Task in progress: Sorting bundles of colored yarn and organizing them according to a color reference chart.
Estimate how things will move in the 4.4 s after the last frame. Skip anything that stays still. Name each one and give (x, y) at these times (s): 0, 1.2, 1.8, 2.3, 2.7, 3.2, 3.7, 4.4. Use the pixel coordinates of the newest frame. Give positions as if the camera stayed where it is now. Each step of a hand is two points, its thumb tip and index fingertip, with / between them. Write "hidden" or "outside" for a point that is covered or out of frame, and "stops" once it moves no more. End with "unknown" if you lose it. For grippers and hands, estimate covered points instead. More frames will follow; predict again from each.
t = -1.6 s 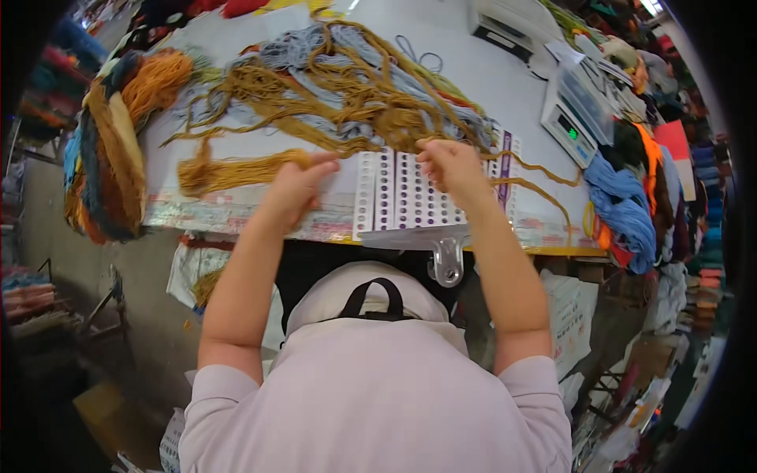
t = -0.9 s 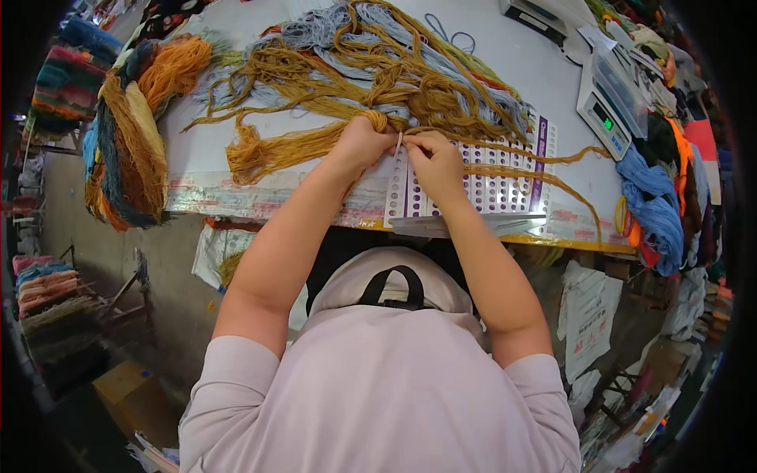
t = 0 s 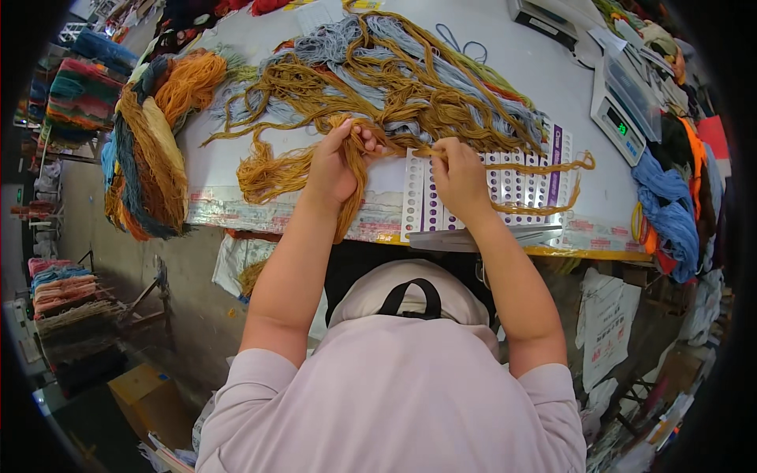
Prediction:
golden yarn bundle: (349, 148) (332, 144) (371, 131) (298, 142) (260, 152) (162, 75) (121, 70) (343, 169)
thin golden yarn strand bunch: (509, 171) (497, 171) (487, 172) (374, 150) (347, 143) (330, 118) (330, 118) hidden
left hand: (346, 121)/(355, 130) (335, 128)/(339, 121) (404, 145)/(401, 141) (314, 141)/(307, 144) (248, 125)/(246, 129) (146, 12)/(152, 12) (82, 39)/(87, 42) (343, 158)/(395, 149)
right hand: (437, 159)/(440, 147) (439, 160)/(433, 138) (423, 161)/(425, 150) (440, 145)/(440, 142) (423, 159)/(428, 146) (424, 161)/(427, 147) (426, 160)/(426, 148) (392, 182)/(378, 185)

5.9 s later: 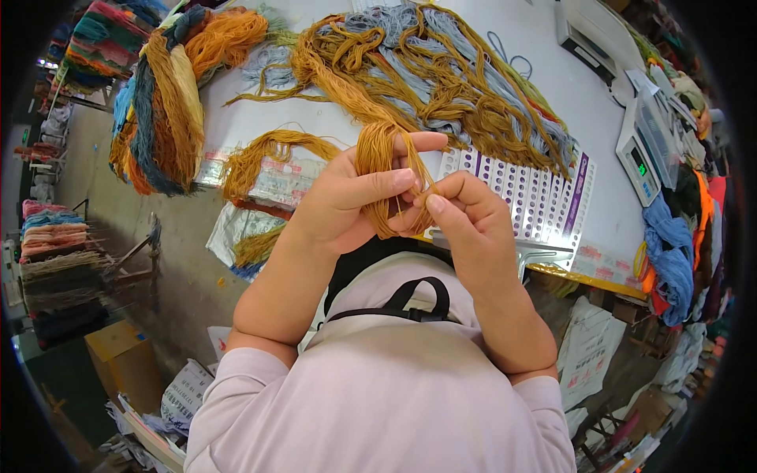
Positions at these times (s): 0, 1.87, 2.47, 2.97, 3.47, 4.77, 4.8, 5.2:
golden yarn bundle: (378, 148) (370, 139) (374, 162) (360, 153) (364, 156) stops
left hand: (405, 176)/(433, 139) (406, 163)/(429, 139) (381, 135)/(435, 145) (392, 188)/(413, 140) (395, 189)/(421, 142) (400, 189)/(426, 137) (401, 192)/(425, 136) (408, 198)/(423, 131)
right hand: (434, 200)/(423, 203) (439, 193)/(430, 183) (404, 199)/(405, 196) (417, 205)/(411, 201) (415, 214)/(410, 207) (417, 221)/(408, 207) (418, 220)/(410, 207) (429, 215)/(423, 209)

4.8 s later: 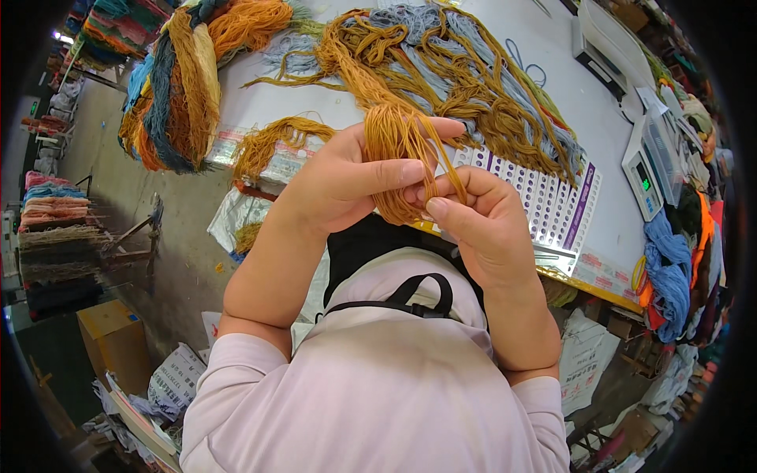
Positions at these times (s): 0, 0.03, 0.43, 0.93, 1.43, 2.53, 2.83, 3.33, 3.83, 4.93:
golden yarn bundle: (394, 136) (394, 136) (393, 134) (391, 132) (390, 129) (383, 129) (383, 119) (264, 124) (325, 95) (401, 134)
thin golden yarn strand bunch: hidden hidden hidden hidden hidden hidden (452, 135) (588, 190) (596, 198) (583, 210)
left hand: (425, 168)/(448, 126) (426, 170)/(448, 125) (432, 176)/(445, 121) (425, 168)/(446, 120) (426, 160)/(440, 115) (418, 155)/(437, 129) (404, 153)/(429, 118) (156, 85)/(159, 88) (243, 32)/(252, 40) (451, 144)/(443, 144)
right hand: (436, 203)/(428, 190) (437, 203)/(430, 190) (448, 197)/(443, 192) (453, 190)/(453, 182) (426, 186)/(429, 193) (435, 169)/(434, 169) (460, 162)/(454, 157) (669, 225)/(664, 226) (685, 244)/(679, 242) (612, 221)/(602, 216)

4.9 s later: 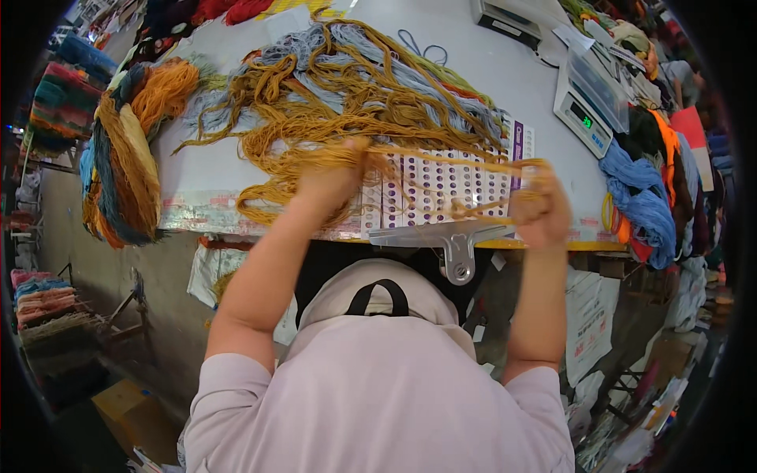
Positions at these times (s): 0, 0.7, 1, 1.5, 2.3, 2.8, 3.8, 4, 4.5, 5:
golden yarn bundle: (310, 160) (159, 208) (217, 172) (283, 148) (266, 149) (285, 144) (206, 142) (214, 141) (336, 164) (323, 159)
thin golden yarn strand bunch: (509, 171) (632, 218) (588, 226) (482, 163) (468, 175) (462, 167) (302, 130) (302, 130) hidden hidden
left hand: (358, 153)/(354, 154) (65, 202)/(65, 213) (174, 110)/(183, 98) (381, 156)/(383, 156) (305, 114)/(314, 117) (402, 158)/(396, 150) (157, 106)/(156, 111) (198, 75)/(203, 68) (333, 143)/(379, 137) (347, 162)/(367, 147)
right hand: (544, 172)/(531, 171) (696, 212)/(691, 205) (629, 136)/(617, 127) (397, 151)/(399, 158) (405, 160)/(406, 152) (413, 158)/(412, 135) (397, 162)/(401, 145) (404, 155)/(405, 145) (368, 172)/(359, 173) (374, 174)/(363, 185)

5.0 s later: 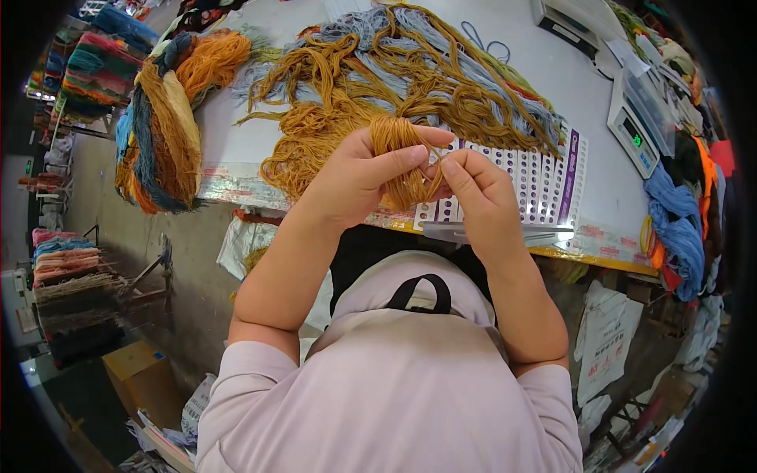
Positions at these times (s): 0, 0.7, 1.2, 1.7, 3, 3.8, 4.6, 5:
golden yarn bundle: (395, 142) (388, 137) (385, 130) (385, 129) (387, 149) (370, 143) stops
left hand: (424, 149)/(442, 136) (414, 143)/(436, 129) (409, 141)/(434, 122) (418, 150)/(435, 123) (401, 133)/(443, 137) (412, 181)/(420, 129) (401, 166)/(413, 120) (405, 169)/(414, 118)
right hand: (446, 166)/(433, 175) (423, 184)/(424, 179) (438, 179)/(433, 176) (437, 178)/(434, 173) (414, 199)/(416, 194) (436, 178)/(433, 173) (415, 198)/(412, 192) (414, 197)/(414, 193)

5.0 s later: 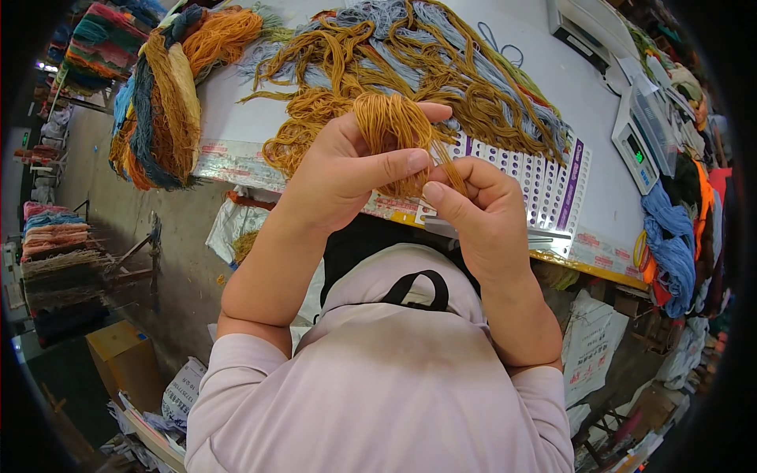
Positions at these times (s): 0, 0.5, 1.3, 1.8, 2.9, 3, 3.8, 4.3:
golden yarn bundle: (392, 127) (394, 126) (399, 123) (397, 124) (394, 125) (394, 125) (184, 144) (245, 127)
thin golden yarn strand bunch: hidden hidden hidden hidden (454, 152) (454, 152) (633, 248) (630, 247)
left hand: (427, 156)/(436, 108) (432, 164)/(434, 103) (430, 152)/(434, 99) (436, 156)/(433, 96) (415, 133)/(439, 115) (416, 136)/(439, 116) (126, 111)/(124, 118) (178, 34)/(179, 36)
right hand: (429, 187)/(428, 183) (441, 182)/(438, 178) (456, 183)/(447, 175) (429, 188)/(435, 180) (439, 160)/(437, 153) (440, 161)/(438, 153) (680, 257)/(677, 250) (694, 215)/(691, 206)

